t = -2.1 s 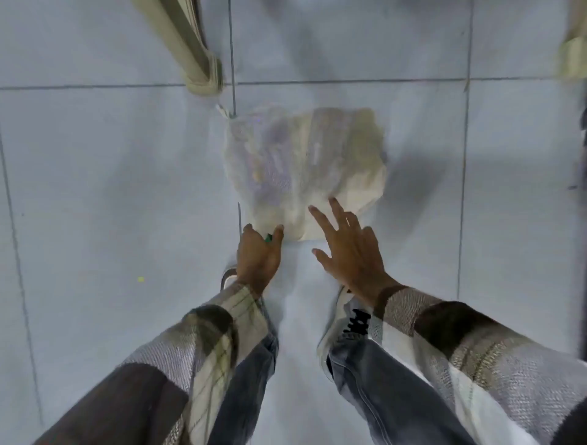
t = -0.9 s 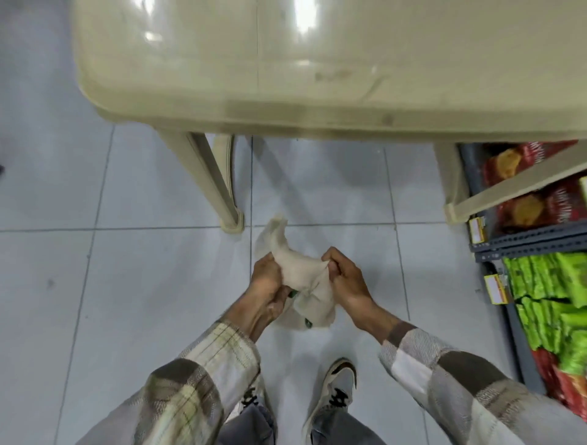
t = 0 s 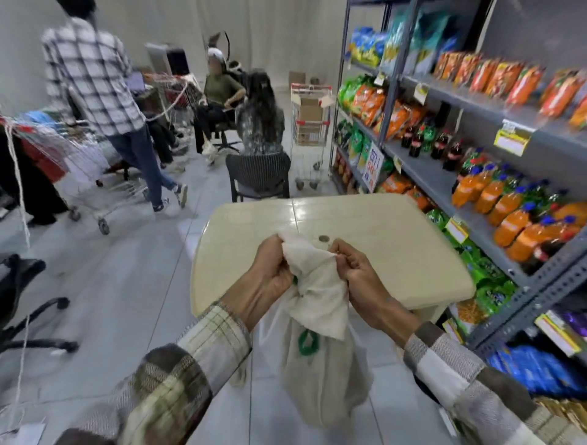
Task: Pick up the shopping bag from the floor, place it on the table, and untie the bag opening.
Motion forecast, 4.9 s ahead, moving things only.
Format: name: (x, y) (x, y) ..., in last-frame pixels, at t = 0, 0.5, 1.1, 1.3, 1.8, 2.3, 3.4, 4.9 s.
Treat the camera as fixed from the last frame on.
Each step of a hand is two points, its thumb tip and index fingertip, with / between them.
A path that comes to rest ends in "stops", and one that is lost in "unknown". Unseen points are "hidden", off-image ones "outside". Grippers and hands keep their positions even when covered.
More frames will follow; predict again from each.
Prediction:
white cloth bag with green drawstring: (316, 339) (288, 233) (278, 211) (287, 219) (335, 236) (323, 234) stops
left hand: (286, 235)/(295, 237) (284, 145)/(276, 143) (292, 154)/(293, 158) (302, 172)/(302, 172) (324, 211)/(331, 213) (313, 217)/(312, 217) (319, 228)/(314, 232) (283, 224)/(288, 224)
right hand: (332, 252)/(332, 265) (310, 169)/(306, 173) (279, 182)/(273, 174) (285, 192)/(284, 183) (319, 234)/(315, 227) (337, 255)/(346, 258) (322, 229)/(327, 232) (357, 220)/(354, 221)

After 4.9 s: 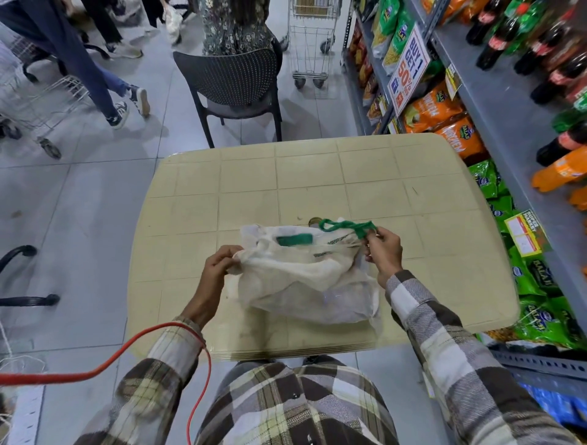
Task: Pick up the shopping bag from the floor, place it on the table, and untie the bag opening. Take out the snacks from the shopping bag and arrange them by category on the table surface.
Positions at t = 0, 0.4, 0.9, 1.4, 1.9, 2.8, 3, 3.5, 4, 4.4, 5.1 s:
white cloth bag with green drawstring: (308, 275) (300, 269) (300, 277) (299, 274) (301, 280) (303, 278) (306, 283) (304, 283) (309, 289) stops
slim purple Hide & Seek biscuit pack: hidden hidden hidden hidden hidden (287, 242) (287, 242) (287, 242) (288, 249) (289, 254) (298, 245)
left hand: (237, 257)/(246, 259) (231, 228)/(218, 236) (258, 274)/(256, 278) (278, 290)/(280, 287) (280, 282)/(277, 269) (262, 261)/(259, 217) (236, 271)/(235, 236) (242, 251)/(235, 220) (301, 240)/(282, 227) (301, 268)/(279, 259) (276, 261)/(273, 243)
right hand: (368, 232)/(361, 235) (368, 216)/(359, 218) (318, 244)/(314, 242) (306, 280)/(304, 276) (309, 278)/(308, 262) (332, 268)/(311, 214) (350, 274)/(332, 229) (334, 259)/(335, 234) (305, 230)/(287, 224) (299, 243)/(277, 239) (314, 249)/(308, 228)

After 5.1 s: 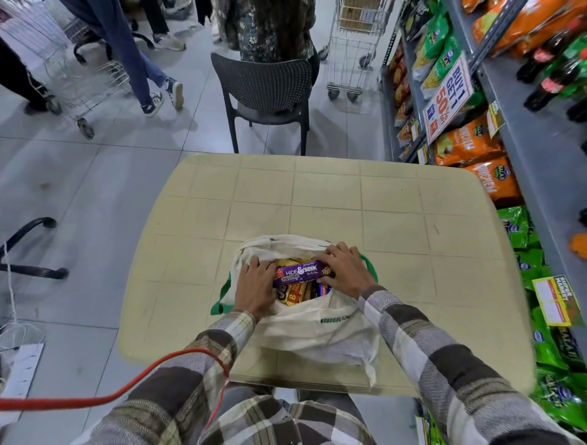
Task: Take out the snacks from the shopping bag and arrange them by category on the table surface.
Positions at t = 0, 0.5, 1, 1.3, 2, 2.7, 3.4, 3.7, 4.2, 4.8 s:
slim purple Hide & Seek biscuit pack: (302, 272) (336, 233) (414, 244) (411, 264) (416, 266) stops
gold Krack Jack biscuit pack: (293, 293) (293, 293) (293, 293) (293, 293) (293, 293) (285, 278) (296, 268) (311, 264) (328, 252) (240, 182)
left hand: (275, 286)/(275, 265) (312, 241)/(311, 225) (394, 243)/(397, 228) (392, 252)/(396, 247) (324, 242)/(328, 240) (264, 262)/(266, 252) (284, 251)/(278, 233) (289, 261)/(271, 268) (299, 227)/(284, 237) (197, 163)/(199, 169)
right hand: (317, 278)/(315, 255) (354, 247)/(357, 226) (430, 262)/(433, 249) (430, 280)/(431, 267) (365, 247)/(361, 239) (287, 269)/(296, 257) (307, 263)/(314, 258) (331, 257)/(335, 256) (362, 249)/(356, 248) (271, 186)/(270, 188)

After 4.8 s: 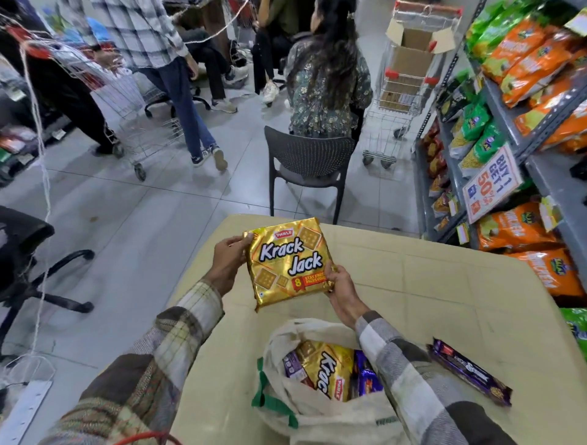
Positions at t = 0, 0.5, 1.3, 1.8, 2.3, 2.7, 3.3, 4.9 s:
gold Krack Jack biscuit pack: (289, 261) (238, 294) (234, 303) stops
blue Hide & Seek creme sandwich pack: (369, 381) (369, 381) (369, 381) (369, 381) (366, 375) (359, 372) (341, 351) (343, 276)
left hand: (250, 237)/(251, 242) (207, 286)/(210, 286) (243, 282)/(236, 274) (347, 363)/(345, 362) (376, 387)/(362, 397) (349, 371)/(348, 379) (310, 329)/(317, 333) (369, 264)/(365, 262)
right hand: (319, 266)/(316, 267) (265, 292)/(265, 300) (312, 304)/(315, 301) (366, 363)/(363, 358) (370, 380)/(363, 370) (369, 368)/(371, 363) (360, 332)/(359, 326) (329, 289)/(334, 281)

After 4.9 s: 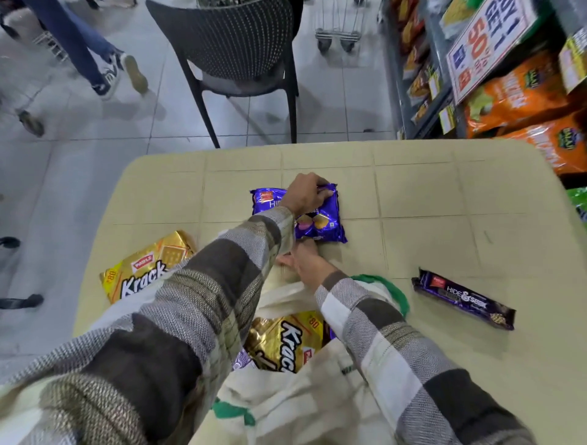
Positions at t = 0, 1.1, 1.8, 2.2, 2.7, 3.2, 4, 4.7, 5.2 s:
gold Krack Jack biscuit pack: (286, 342) (288, 350) (273, 336) (274, 328) (276, 320) (274, 308) (404, 298) (489, 385) (494, 392)
left hand: (329, 192)/(325, 189) (255, 333)/(252, 315) (263, 323)/(256, 312) (256, 313)/(247, 321) (239, 300)/(242, 334) (223, 304)/(237, 320) (355, 292)/(362, 321) (455, 384)/(442, 390) (412, 359)/(403, 366)
right hand: (282, 237)/(288, 223) (311, 358)/(325, 335) (291, 358)/(300, 343) (293, 352)/(314, 314) (297, 361)/(315, 349) (304, 348)/(304, 339) (444, 351)/(439, 338) outside/(518, 435) (505, 406)/(524, 387)

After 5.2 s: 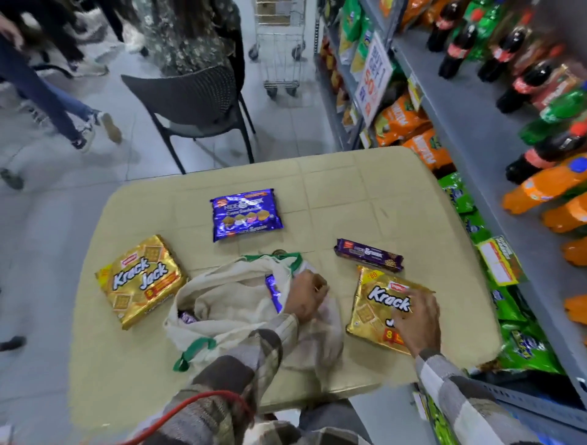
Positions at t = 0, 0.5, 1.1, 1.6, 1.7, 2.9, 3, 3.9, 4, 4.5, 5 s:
slim purple Hide & Seek biscuit pack: (188, 317) (196, 323) (206, 330) (214, 328) (217, 318) (233, 261) (234, 257) (327, 241) (338, 233) (350, 214) (347, 218)
left hand: (326, 290)/(322, 297) (197, 292)/(208, 289) (184, 318)/(196, 312) (193, 320)/(205, 304) (195, 311)/(205, 298) (200, 276)/(205, 248) (203, 272)/(206, 243) (299, 245)/(308, 229) (309, 238)/(319, 223) (328, 215)/(332, 204) (326, 224)/(330, 209)
right hand: (393, 314)/(403, 299) (235, 292)/(227, 292) (206, 344)/(217, 333) (217, 348)/(226, 334) (224, 337)/(232, 322) (252, 276)/(248, 251) (254, 271)/(250, 247) (346, 253)/(347, 233) (360, 245)/(356, 225) (369, 221)/(366, 206) (371, 225)/(364, 207)

